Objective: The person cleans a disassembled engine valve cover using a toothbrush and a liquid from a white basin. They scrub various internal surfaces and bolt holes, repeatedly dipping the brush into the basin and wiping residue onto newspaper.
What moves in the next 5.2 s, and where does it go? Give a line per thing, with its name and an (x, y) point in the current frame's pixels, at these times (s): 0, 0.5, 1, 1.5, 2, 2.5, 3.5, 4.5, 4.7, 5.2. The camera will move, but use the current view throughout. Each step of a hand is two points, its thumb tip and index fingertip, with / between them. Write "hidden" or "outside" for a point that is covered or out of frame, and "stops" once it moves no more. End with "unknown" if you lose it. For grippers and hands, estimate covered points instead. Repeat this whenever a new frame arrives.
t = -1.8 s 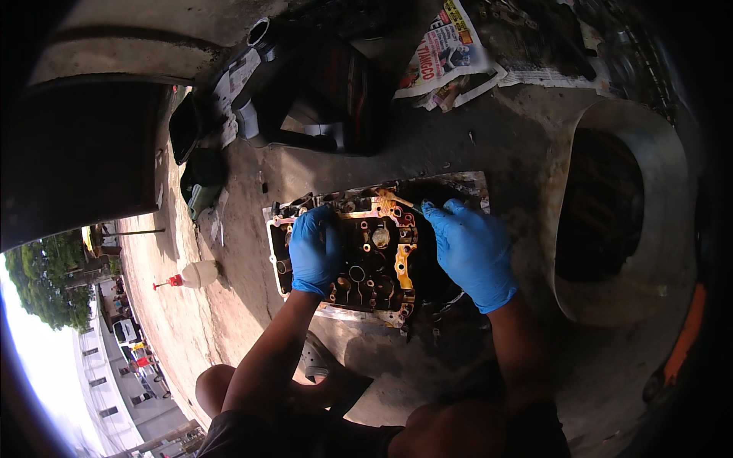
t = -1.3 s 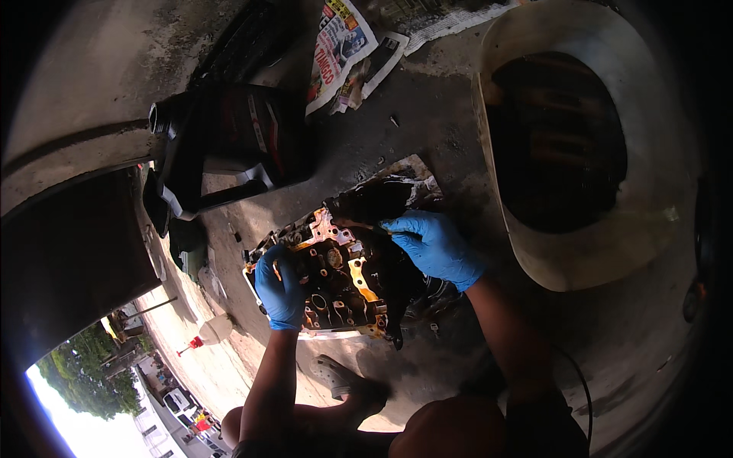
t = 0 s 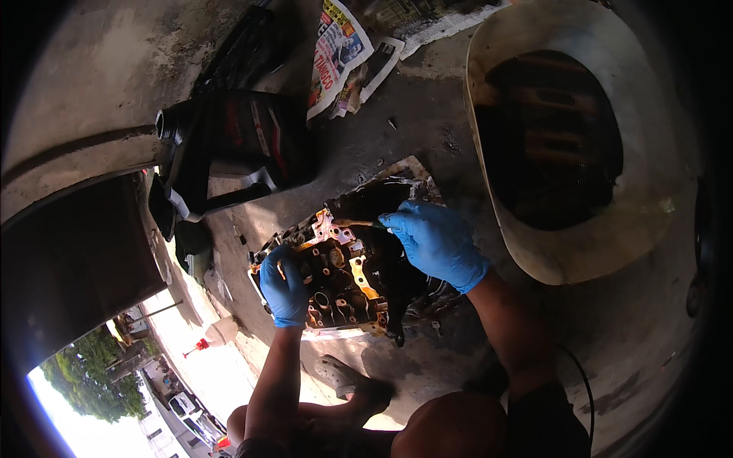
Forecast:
oil-stained toothbrush: (366, 223) (372, 233) (365, 224) (372, 230) (376, 220) (390, 231) (381, 209) (364, 234) (369, 216) (369, 221)
right hand: (403, 226)/(393, 215) (394, 248)/(386, 244) (395, 233)/(387, 232) (400, 235)/(394, 235) (403, 239)/(396, 237) (411, 245)/(405, 241) (401, 215)/(399, 218) (385, 251)/(380, 247) (388, 225)/(384, 225) (386, 227)/(383, 230)

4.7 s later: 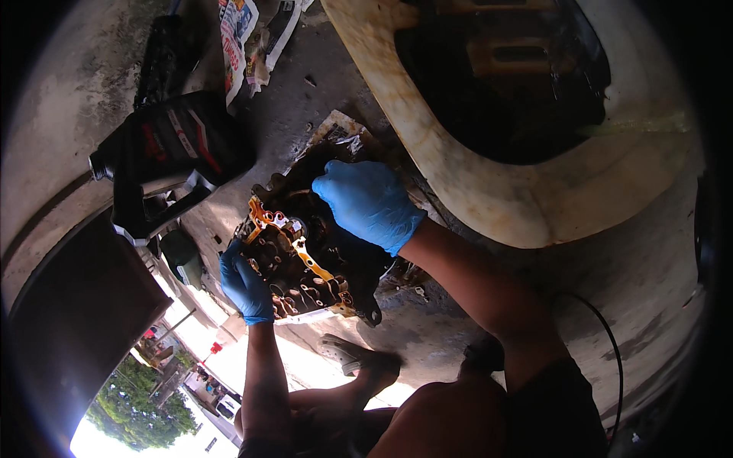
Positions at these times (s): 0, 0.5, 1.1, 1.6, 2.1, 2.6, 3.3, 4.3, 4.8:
oil-stained toothbrush: (307, 190) (311, 194) (304, 194) (299, 193) (296, 192) (315, 191) (320, 198) (332, 209) (314, 224)
right hand: (330, 194)/(327, 195) (331, 197)/(330, 200) (301, 179)/(304, 179) (313, 180)/(315, 180) (312, 174)/(313, 174) (333, 200)/(338, 196) (341, 206)/(340, 204) (348, 238)/(352, 239) (347, 220)/(347, 221)

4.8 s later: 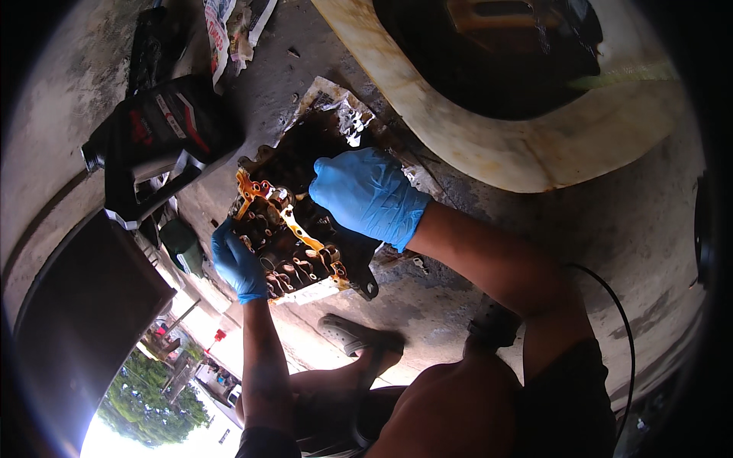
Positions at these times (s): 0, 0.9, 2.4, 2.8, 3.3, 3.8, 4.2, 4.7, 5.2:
oil-stained toothbrush: (304, 195) (358, 155) (338, 155) (308, 166) (319, 173) (314, 159) (315, 164) (301, 177) (310, 162)
right hand: (338, 189)/(337, 190) (391, 170)/(376, 154) (362, 176)/(355, 165) (328, 185)/(323, 177) (339, 193)/(334, 185) (333, 182)/(322, 168) (341, 193)/(327, 175) (341, 182)/(323, 169) (342, 163)/(327, 154)

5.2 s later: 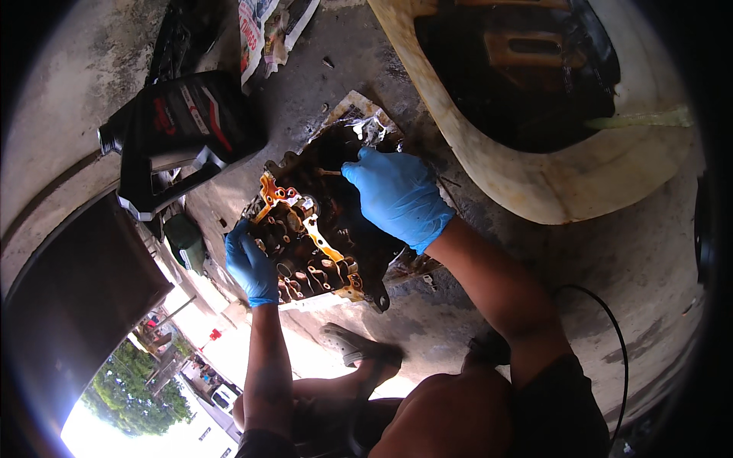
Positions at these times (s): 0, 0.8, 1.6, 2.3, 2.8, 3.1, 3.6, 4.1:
oil-stained toothbrush: (333, 173) (339, 182) (313, 181) (320, 196) (334, 188) (335, 179) (333, 170) (350, 189)
right hand: (365, 177)/(350, 167) (371, 200)/(361, 189) (341, 176)/(326, 170) (343, 220)/(333, 203) (354, 198)/(353, 199) (357, 176)/(354, 176) (362, 168)/(361, 170) (381, 208)/(368, 201)

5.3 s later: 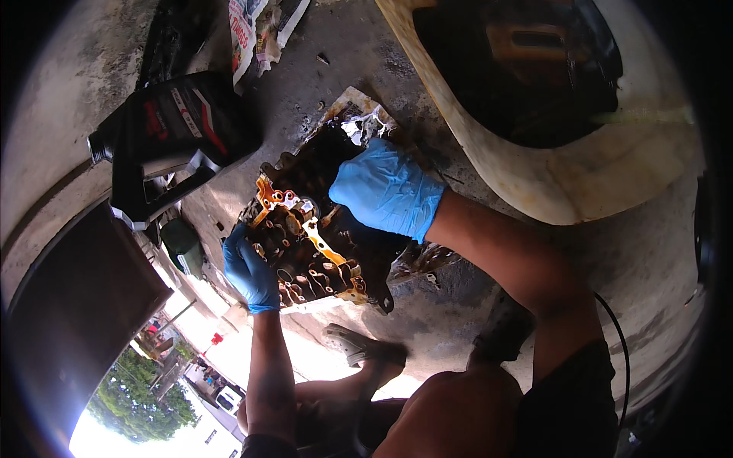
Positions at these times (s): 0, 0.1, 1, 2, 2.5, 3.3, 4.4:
oil-stained toothbrush: (332, 213) (344, 190) (335, 190) (360, 216) (385, 223) (373, 216) (387, 243)
left hand: (241, 241)/(244, 226) (240, 240)/(244, 226) (239, 239)/(244, 226) (243, 238)/(248, 226) (248, 230)/(253, 222) (251, 221)/(255, 216) (260, 216)/(259, 217)
right hand: (356, 197)/(360, 199) (365, 169)/(365, 173) (367, 186)/(363, 187) (393, 240)/(378, 225) (411, 244)/(399, 228) (393, 238)/(386, 221) (410, 253)/(396, 234)

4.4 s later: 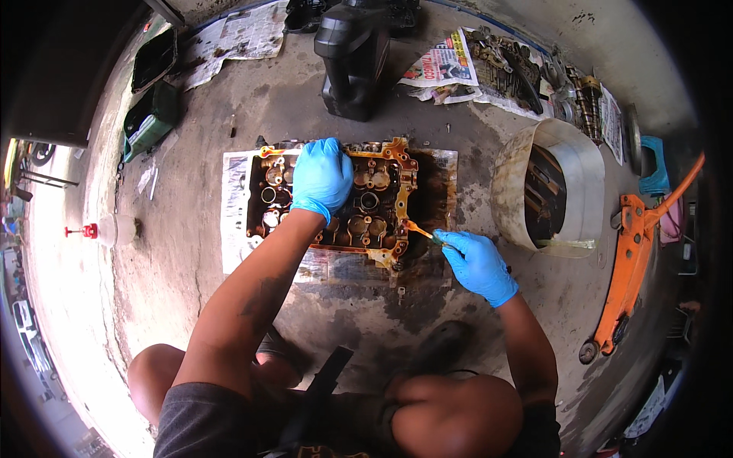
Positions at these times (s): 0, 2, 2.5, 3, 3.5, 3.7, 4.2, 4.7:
oil-stained toothbrush: (428, 235) (383, 281) (387, 268) (397, 247) (387, 241) (393, 219) (390, 232) (420, 238)
left hand: (343, 155)/(334, 155) (314, 150)/(320, 148) (314, 144)/(318, 144) (310, 144)/(315, 144) (306, 144)/(313, 143) (307, 145)/(313, 142) (314, 149)/(318, 147) (339, 159)/(334, 155)
right hand: (445, 246)/(438, 233) (390, 298)/(388, 289) (388, 285)/(386, 278) (395, 268)/(397, 264) (392, 258)/(391, 252) (409, 237)/(405, 226) (404, 238)/(400, 239) (428, 244)/(425, 241)

